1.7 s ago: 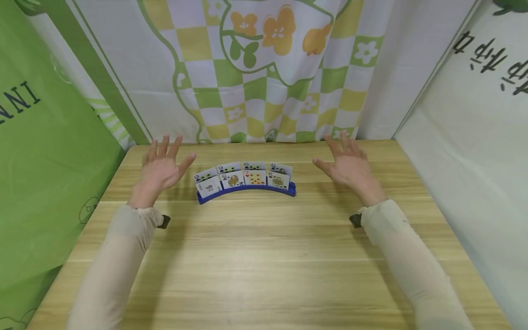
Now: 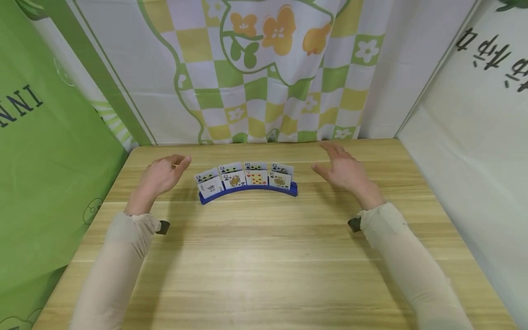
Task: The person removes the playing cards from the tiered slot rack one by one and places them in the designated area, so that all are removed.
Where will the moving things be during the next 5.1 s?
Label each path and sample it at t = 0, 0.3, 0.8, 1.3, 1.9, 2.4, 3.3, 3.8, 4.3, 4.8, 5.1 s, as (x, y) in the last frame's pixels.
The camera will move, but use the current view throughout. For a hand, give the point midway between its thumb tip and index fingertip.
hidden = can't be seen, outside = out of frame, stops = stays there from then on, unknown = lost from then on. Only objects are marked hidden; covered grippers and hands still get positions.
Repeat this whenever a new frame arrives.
left hand: (192, 157) (191, 158) (189, 159) (190, 165) (191, 174) (192, 179) (195, 188) (197, 191) (200, 193) (204, 195) (204, 196)
right hand: (319, 153) (319, 154) (318, 156) (316, 160) (315, 166) (314, 169) (307, 178) (303, 180) (301, 181) stops

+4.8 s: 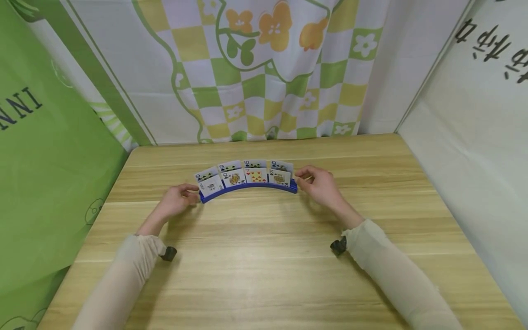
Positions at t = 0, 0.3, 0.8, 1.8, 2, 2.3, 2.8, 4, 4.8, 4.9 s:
king of spades playing card: (279, 179) (279, 179) (279, 179) (279, 179) (279, 180) (281, 179) (287, 182) (308, 179) (315, 168) (315, 168)
right hand: (299, 177) (298, 177) (296, 176) (292, 177) (293, 176) (294, 175) (300, 175) (321, 165) (328, 155) (328, 155)

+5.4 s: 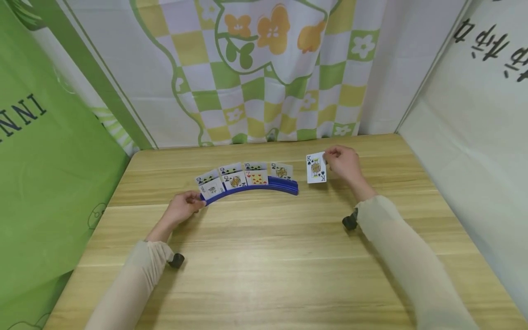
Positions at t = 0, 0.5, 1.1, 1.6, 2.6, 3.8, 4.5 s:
king of spades playing card: (316, 168) (315, 170) (316, 175) (312, 178) stops
right hand: (328, 154) (325, 157) (328, 164) (330, 167) (322, 162) (314, 161) (309, 165)

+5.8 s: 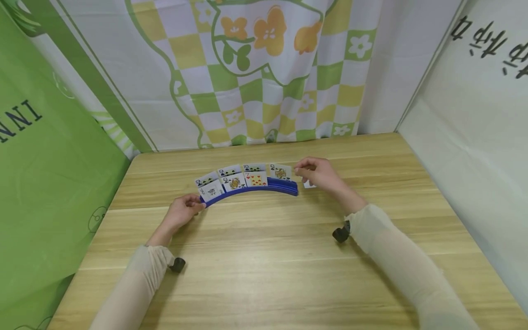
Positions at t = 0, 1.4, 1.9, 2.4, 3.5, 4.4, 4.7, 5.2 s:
queen of spades playing card: (280, 172) (282, 171) (283, 169) (286, 170) (301, 165) (310, 162) (314, 162) (320, 162)
right hand: (297, 169) (294, 167) (297, 163) (299, 161) (312, 153) (321, 149) (325, 149) (331, 149)

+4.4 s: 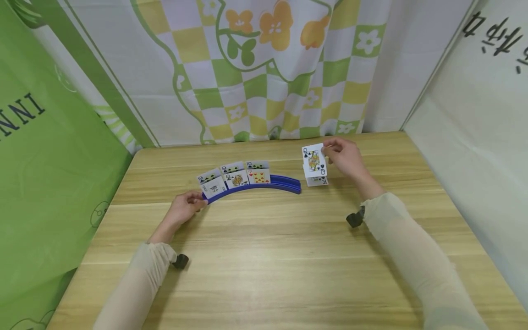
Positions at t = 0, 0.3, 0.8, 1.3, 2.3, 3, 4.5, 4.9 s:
queen of spades playing card: (314, 160) (321, 160) (329, 161) (337, 163) (335, 169) (336, 172) stops
right hand: (326, 148) (330, 148) (335, 148) (342, 149) (346, 155) (348, 161) (344, 160) (339, 159)

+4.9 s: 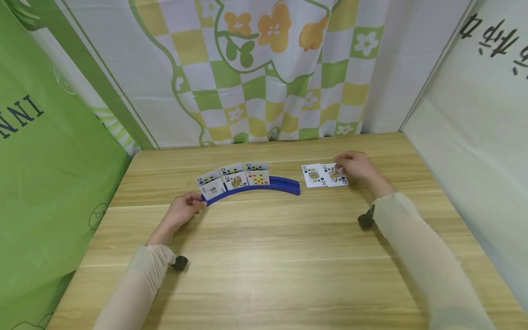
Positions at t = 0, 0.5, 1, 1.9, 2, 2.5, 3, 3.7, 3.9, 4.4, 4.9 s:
right hand: (338, 160) (332, 162) (324, 162) (312, 164) (312, 164) (307, 166) (301, 168) (294, 171) (291, 172) (285, 172) (280, 173)

